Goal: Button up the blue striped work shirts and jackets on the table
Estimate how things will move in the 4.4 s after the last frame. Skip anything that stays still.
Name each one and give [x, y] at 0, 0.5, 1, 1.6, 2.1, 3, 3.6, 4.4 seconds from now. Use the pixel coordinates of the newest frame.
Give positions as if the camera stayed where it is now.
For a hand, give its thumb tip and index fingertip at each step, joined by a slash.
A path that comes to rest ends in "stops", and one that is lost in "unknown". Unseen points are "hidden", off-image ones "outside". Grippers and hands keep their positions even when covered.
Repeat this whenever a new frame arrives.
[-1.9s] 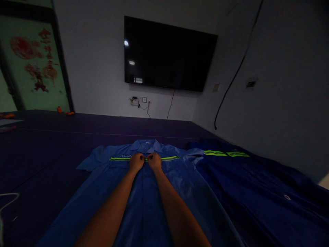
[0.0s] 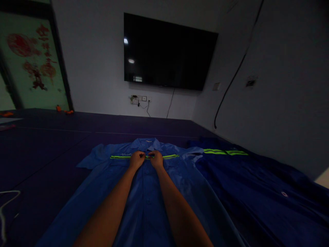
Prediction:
left hand: [144, 156]/[146, 155] [144, 157]/[146, 156] [144, 157]/[146, 156] [144, 158]/[147, 157] [144, 158]/[147, 158] [144, 157]/[147, 157] [142, 154]/[145, 152] [139, 171]/[141, 162]
right hand: [149, 157]/[148, 155] [149, 157]/[148, 155] [148, 157]/[148, 156] [149, 158]/[146, 153] [149, 158]/[148, 156] [149, 157]/[150, 155] [154, 155]/[152, 151] [150, 174]/[145, 173]

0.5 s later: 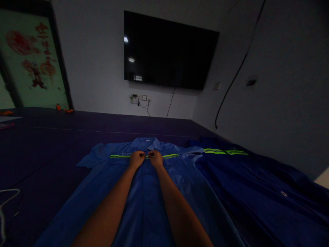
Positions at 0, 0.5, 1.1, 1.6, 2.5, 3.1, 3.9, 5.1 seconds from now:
light blue striped short-sleeve work shirt: [145, 189] [145, 189] [145, 189] [145, 189] [144, 189] [145, 190] [145, 194] [144, 201]
left hand: [144, 156]/[146, 155] [143, 156]/[146, 155] [143, 157]/[147, 156] [144, 157]/[147, 157] [144, 157]/[147, 156] [142, 154]/[145, 151] [139, 170]/[141, 161] [145, 172]/[144, 175]
right hand: [149, 156]/[148, 155] [148, 156]/[148, 155] [149, 157]/[146, 152] [149, 157]/[148, 155] [148, 156]/[150, 154] [154, 154]/[152, 150] [150, 173]/[145, 173] [149, 173]/[146, 171]

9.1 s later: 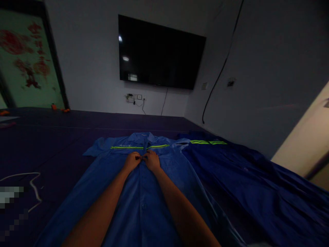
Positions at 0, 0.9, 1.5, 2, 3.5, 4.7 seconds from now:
right hand: [144, 159]/[143, 157] [145, 159]/[144, 158] [147, 156]/[146, 155] [150, 156]/[146, 154] [146, 177]/[144, 176] [147, 176]/[146, 177]

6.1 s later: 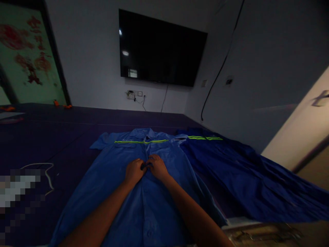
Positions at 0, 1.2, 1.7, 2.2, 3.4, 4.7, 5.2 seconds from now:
left hand: [145, 168]/[144, 168] [146, 167]/[143, 170] [146, 168]/[144, 169] [146, 168]/[144, 170] [147, 168]/[146, 171] [143, 188]/[143, 195] [143, 186]/[140, 195]
right hand: [150, 167]/[145, 165] [150, 167]/[147, 165] [150, 167]/[147, 165] [151, 167]/[147, 166] [151, 166]/[148, 164] [147, 190]/[147, 193] [148, 188]/[149, 191]

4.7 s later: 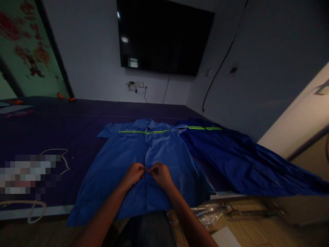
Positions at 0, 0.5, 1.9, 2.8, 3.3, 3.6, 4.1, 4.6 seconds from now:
left hand: [146, 168]/[145, 174] [146, 167]/[143, 174] [149, 173]/[150, 173] stops

